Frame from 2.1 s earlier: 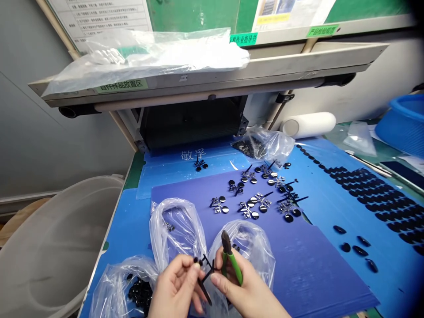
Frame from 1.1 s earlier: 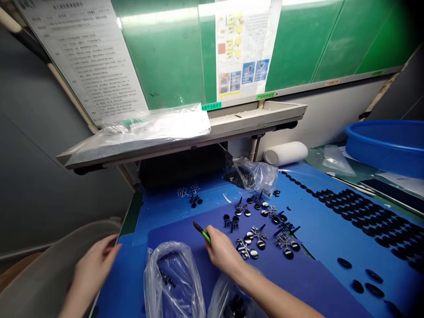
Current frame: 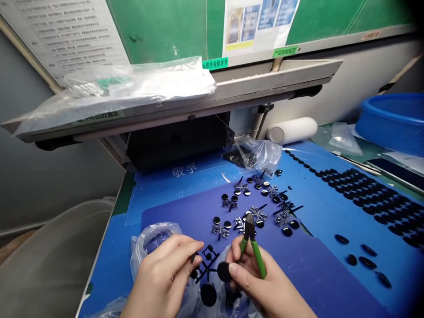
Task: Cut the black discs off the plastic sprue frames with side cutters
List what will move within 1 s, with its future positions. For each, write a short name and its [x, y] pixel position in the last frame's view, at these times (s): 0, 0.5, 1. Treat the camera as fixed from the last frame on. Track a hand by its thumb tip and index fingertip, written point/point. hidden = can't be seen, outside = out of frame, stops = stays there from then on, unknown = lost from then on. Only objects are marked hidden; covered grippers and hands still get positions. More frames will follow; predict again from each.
green-handled side cutters: [251, 242] [251, 255] [254, 265]
black sprue frame with discs: [209, 269] [209, 289] [211, 294]
left hand: [194, 257]/[206, 249] [195, 269]/[210, 267] [197, 272]/[214, 275]
right hand: [229, 263]/[235, 259] [233, 286]/[240, 280] [236, 298]/[241, 291]

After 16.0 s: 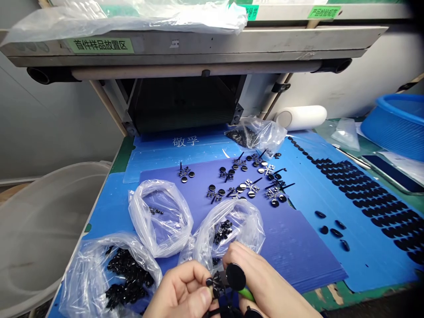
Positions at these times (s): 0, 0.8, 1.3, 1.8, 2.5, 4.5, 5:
green-handled side cutters: [244, 292] [253, 244] [272, 273] [337, 263] [318, 257] hidden [295, 235]
black sprue frame with discs: [224, 287] [221, 277] [220, 298] [284, 290] [278, 278] hidden [260, 252]
clear plastic bag of small black parts: [227, 233] [227, 233] [227, 233] [227, 233] [227, 233] [227, 233] [213, 226]
right hand: [242, 295]/[238, 290] [245, 285]/[239, 263] [237, 282]/[246, 284] [297, 271]/[308, 275] [287, 263]/[294, 265] unknown

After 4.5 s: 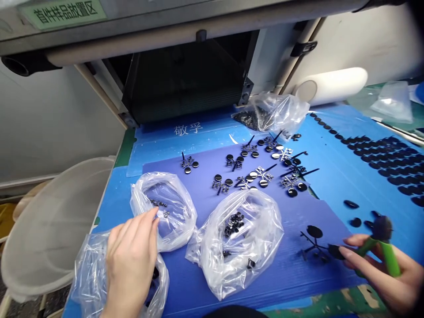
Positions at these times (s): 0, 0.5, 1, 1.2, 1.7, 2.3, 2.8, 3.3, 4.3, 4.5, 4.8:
green-handled side cutters: hidden [322, 234] [257, 192] [266, 192] [290, 236] [284, 247] [299, 259] outside [335, 304] [347, 278] [328, 263]
black sprue frame with discs: hidden [269, 249] [224, 213] [227, 213] [234, 250] [224, 249] [229, 250] [226, 284] [248, 271] [260, 252] [274, 223]
clear plastic bag of small black parts: [238, 238] [222, 226] [207, 215] [202, 210] stops
glossy black disc: hidden [291, 250] [236, 210] [241, 212] [255, 254] [245, 267] [252, 274] outside [269, 311] [278, 280] [280, 242]
glossy black disc: hidden [266, 231] [220, 198] [225, 198] [233, 230] [228, 230] [238, 234] [243, 270] [268, 268] [282, 256] [293, 239]

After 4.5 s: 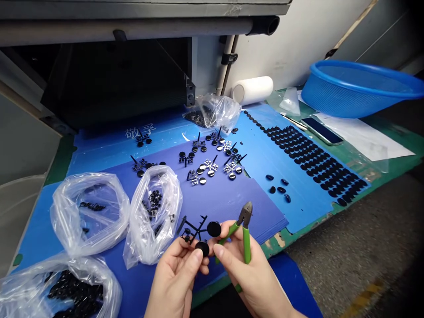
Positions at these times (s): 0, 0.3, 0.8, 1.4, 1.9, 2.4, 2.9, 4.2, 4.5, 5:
green-handled side cutters: [243, 230] [243, 224] [240, 229] [237, 225] [237, 233] [287, 198] [258, 217] [230, 226] [253, 227] [324, 206]
black sprue frame with discs: [197, 231] [207, 204] [219, 206] [219, 204] [242, 181] [248, 190] [256, 200] [231, 219] [218, 198] [218, 198]
glossy black disc: [202, 249] [204, 217] [214, 217] [213, 212] [209, 217] hidden hidden hidden hidden hidden
glossy black disc: [214, 229] [221, 212] [232, 221] [230, 217] [233, 171] [236, 184] [240, 200] [209, 219] [209, 224] [267, 181]
left hand: [204, 247]/[201, 243] [207, 214]/[208, 215] [217, 211]/[218, 211] [214, 205]/[217, 204] [208, 210]/[212, 214] [261, 176]/[260, 173] [245, 187]/[242, 195] [210, 215]/[210, 215] [219, 211]/[214, 219] [278, 177]/[273, 174]
right hand: [216, 242]/[222, 235] [237, 234]/[229, 225] [237, 240]/[220, 226] [248, 234]/[227, 230] [254, 242]/[246, 240] [278, 208]/[279, 208] [264, 231]/[244, 209] [243, 234]/[234, 233] [273, 243]/[262, 237] [312, 221]/[314, 217]

